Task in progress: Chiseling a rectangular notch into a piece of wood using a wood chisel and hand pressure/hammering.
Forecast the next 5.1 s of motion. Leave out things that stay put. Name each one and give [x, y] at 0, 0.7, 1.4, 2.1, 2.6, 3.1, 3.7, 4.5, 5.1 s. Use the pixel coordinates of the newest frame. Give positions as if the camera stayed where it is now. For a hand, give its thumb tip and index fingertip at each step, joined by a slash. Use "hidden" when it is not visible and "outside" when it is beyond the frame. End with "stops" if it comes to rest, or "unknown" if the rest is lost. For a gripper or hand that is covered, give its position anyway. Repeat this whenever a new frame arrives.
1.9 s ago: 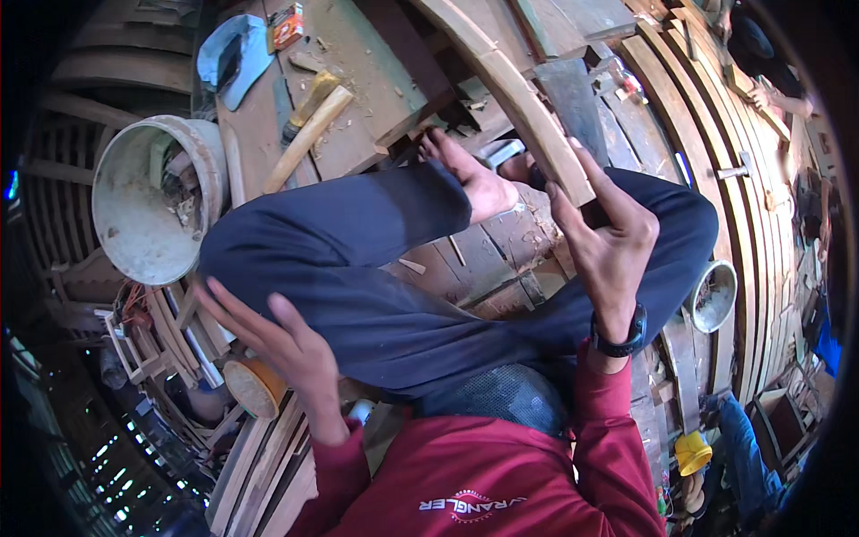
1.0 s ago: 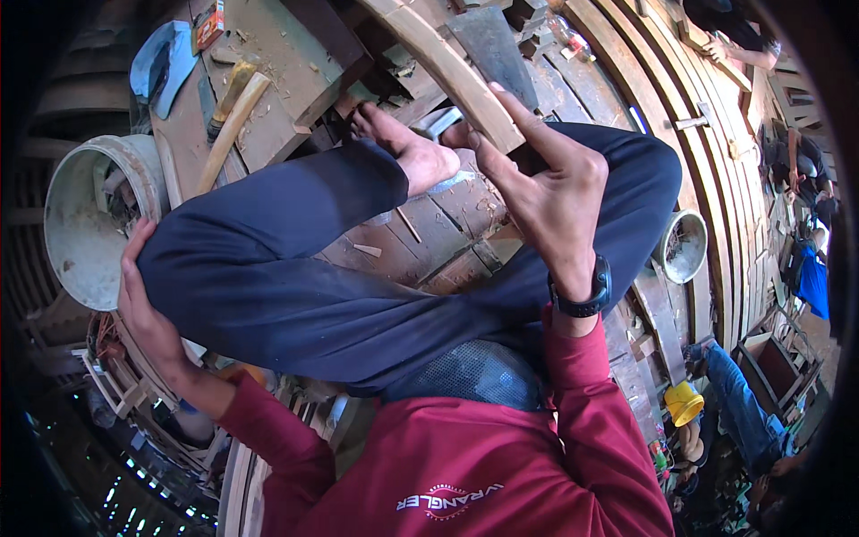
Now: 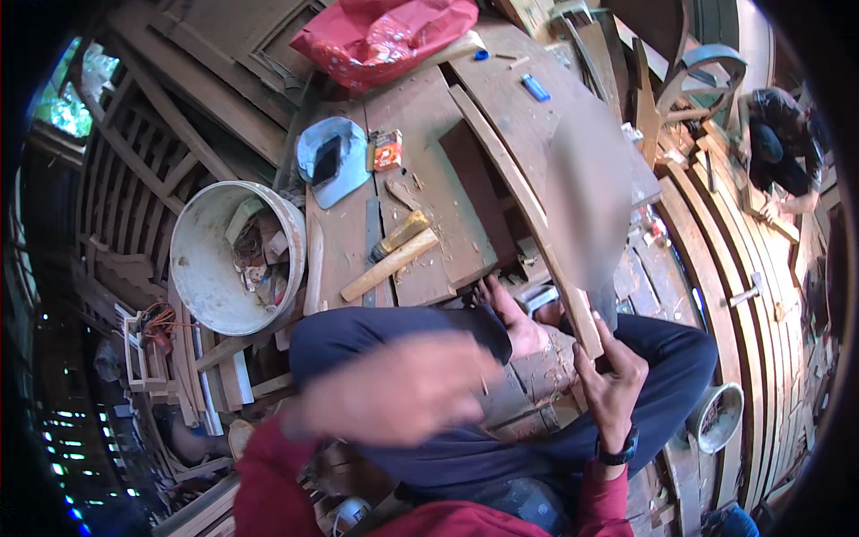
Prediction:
wooden plank with a gouged notch: [529, 208] [521, 205] [524, 200] [520, 209] [520, 225] [516, 239] [512, 242] [522, 223] [552, 222]
wide-bladed wood chisel: [605, 315] [600, 310] [596, 305] [576, 336] [565, 408] [563, 405] [562, 375] [567, 398] [588, 385]
left hand: [476, 409]/[496, 379] [358, 164]/[338, 149] [507, 267]/[508, 239] [551, 304]/[574, 315] [549, 316]/[573, 324] [545, 314]/[579, 313] [546, 313]/[582, 309] [549, 318]/[577, 319] [541, 303]/[559, 303]
right hand: [580, 350]/[598, 314] [576, 352]/[594, 317] [572, 345]/[592, 314] [551, 369]/[574, 335] [566, 447]/[569, 411] [569, 447]/[565, 407] [566, 421]/[567, 380] [571, 478]/[555, 429] [594, 430]/[600, 379]

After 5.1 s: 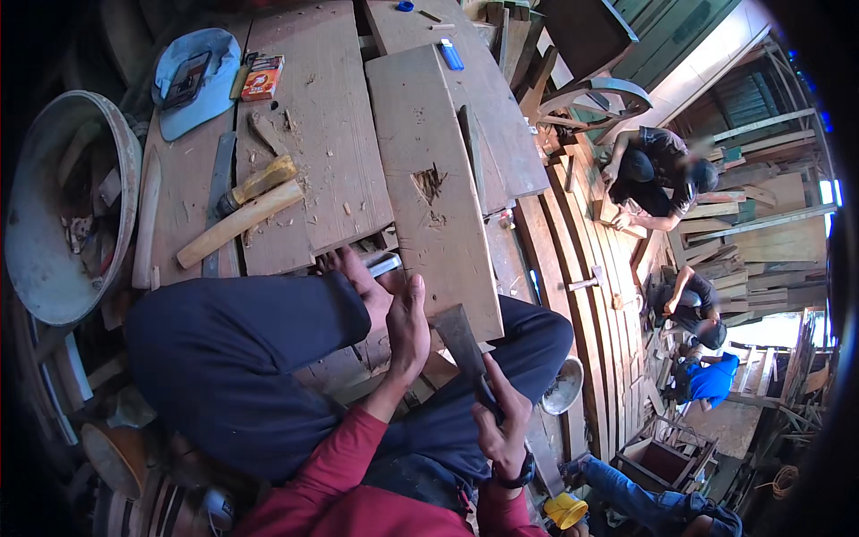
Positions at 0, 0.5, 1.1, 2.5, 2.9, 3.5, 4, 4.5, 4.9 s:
wooden plank with a gouged notch: [434, 191] [432, 190] [422, 196] [390, 191] [386, 189] [405, 191] stops
wide-bladed wood chisel: [471, 365] [499, 359] [498, 374] [490, 367] [484, 381] [483, 365] [485, 374] stops
left hand: [413, 276]/[425, 275] [409, 274]/[414, 270] [400, 272]/[410, 269] [358, 266]/[325, 247] [355, 263]/[323, 243] [392, 262]/[345, 243] [393, 266]/[377, 261] [382, 258]/[345, 231] [389, 263]/[347, 235]
right hand: [481, 408]/[485, 359] [498, 405]/[507, 365] [499, 420]/[503, 389] [494, 412]/[495, 382] [491, 422]/[490, 393] [488, 408]/[490, 379] [492, 414]/[493, 386] stops

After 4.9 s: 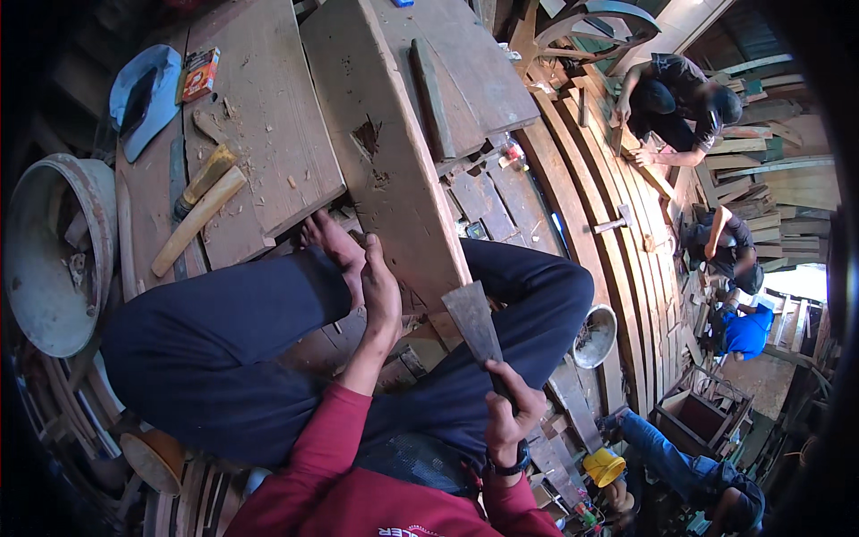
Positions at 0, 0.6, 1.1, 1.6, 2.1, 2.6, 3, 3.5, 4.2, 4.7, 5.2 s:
wide-bladed wood chisel: [485, 346] [481, 343] [485, 343] [490, 345] [493, 347] [493, 343] [482, 316] [486, 307] [486, 328] [478, 308] [465, 283]
left hand: [376, 228]/[329, 206] [384, 233]/[377, 233] [371, 237]/[388, 233] [396, 226]/[396, 222] [377, 231]/[400, 237] [375, 233]/[395, 236] [379, 234]/[397, 247] [383, 232]/[399, 246] stops
right hand: [492, 396]/[492, 361] [490, 392]/[489, 355] [494, 392]/[492, 353] [497, 397]/[496, 358] [503, 392]/[500, 356] [500, 388]/[499, 354] [493, 369]/[492, 330] [500, 363]/[496, 323] [492, 357]/[494, 338] [485, 338]/[487, 317] [475, 317]/[475, 295]

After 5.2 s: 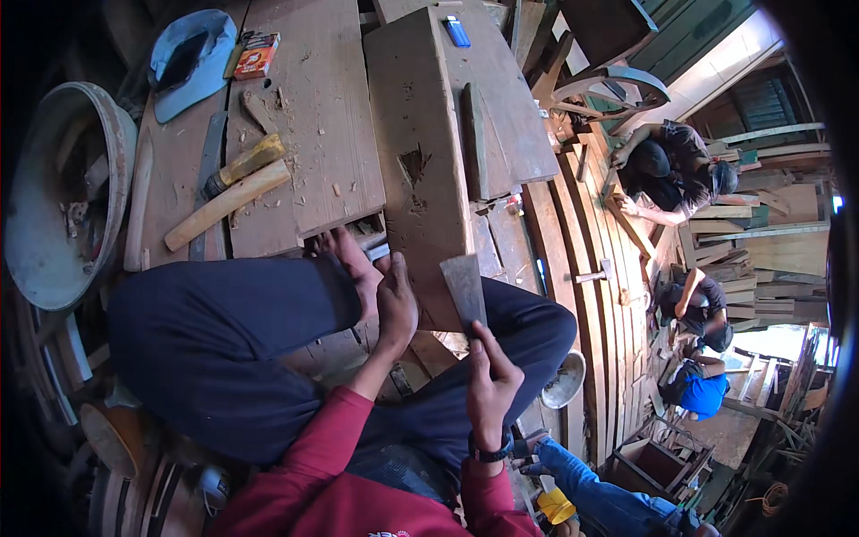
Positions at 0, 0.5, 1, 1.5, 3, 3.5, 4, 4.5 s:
wide-bladed wood chisel: [471, 311] [469, 313] [472, 283] [473, 270] [488, 307] [492, 337] [491, 355] [466, 328]
right hand: [477, 343]/[479, 324] [475, 344]/[479, 323] [477, 319]/[478, 300] [480, 307]/[482, 286] [504, 344]/[499, 326] [503, 365]/[498, 349] [500, 381]/[498, 362] [478, 360]/[479, 338]

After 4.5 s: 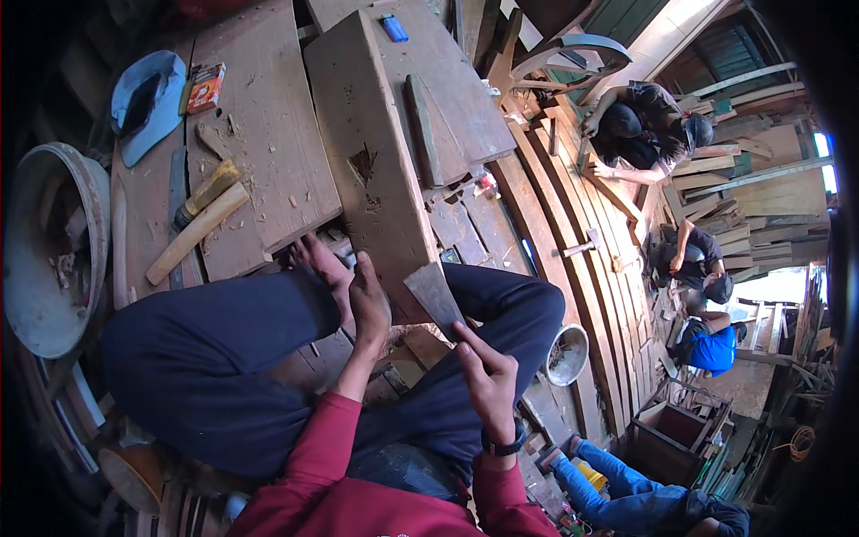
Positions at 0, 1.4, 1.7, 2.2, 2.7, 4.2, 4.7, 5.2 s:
wooden plank with a gouged notch: [373, 169] [378, 168] [372, 168] [382, 180] [385, 192] [359, 218] [324, 219] [331, 215]
wide-bladed wood chisel: [447, 317] [451, 308] [437, 275] [449, 295] [451, 316] [426, 332] [395, 324] [418, 342]
left hand: [364, 253]/[380, 256] [364, 255]/[382, 260] [365, 256]/[381, 261] [372, 268]/[380, 269] [376, 280]/[386, 277] [338, 320]/[350, 328] [300, 320]/[315, 302] [320, 329]/[355, 311]
right hand: [463, 347]/[462, 325] [463, 338]/[463, 315] [451, 312]/[453, 288] [462, 333]/[462, 308] [464, 352]/[462, 328] [449, 355]/[444, 334] [416, 351]/[411, 326] [438, 367]/[431, 344]

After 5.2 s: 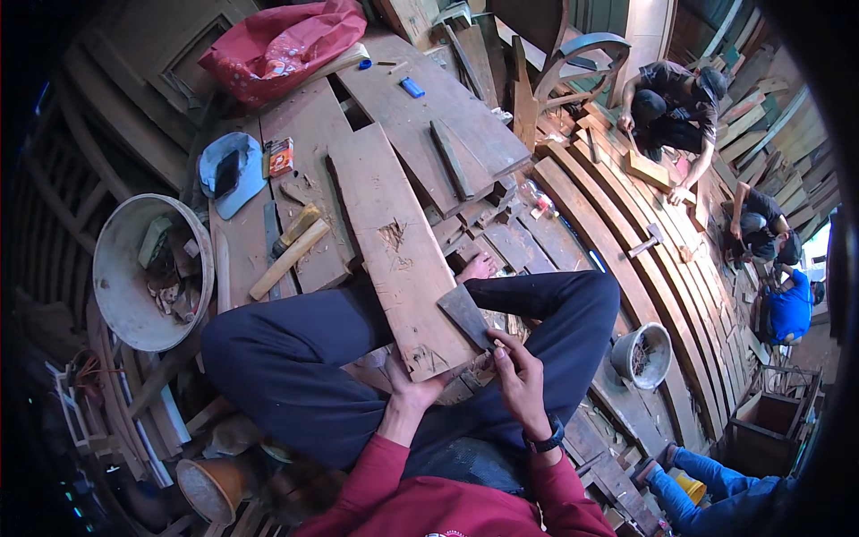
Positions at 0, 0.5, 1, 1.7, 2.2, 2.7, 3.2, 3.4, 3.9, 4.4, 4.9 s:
wooden plank with a gouged notch: [396, 242] [400, 250] [414, 251] [411, 247] [412, 248] [416, 245] [411, 243] [415, 241] [408, 243] stops
wide-bladed wood chisel: [476, 330] [489, 341] [489, 349] [461, 349] [444, 339] [446, 342] [443, 336] [444, 322] [437, 314] [442, 309] [443, 308]
left hand: [397, 334]/[427, 318] [449, 321]/[480, 307] [466, 321]/[496, 319] [488, 313]/[479, 343] [492, 317]/[476, 347] [496, 315]/[483, 345] [486, 312]/[477, 342] [470, 317]/[493, 315] [458, 320]/[488, 309] [478, 335]/[492, 315] [474, 343]/[491, 321]
right hand: [496, 350]/[488, 331] [504, 362]/[505, 342] [506, 377]/[500, 347] [468, 397]/[461, 358] [450, 397]/[446, 359] [460, 394]/[444, 364] [457, 387]/[439, 354] [455, 377]/[442, 346] [455, 372]/[442, 345] [457, 363]/[446, 340] [458, 366]/[445, 334]

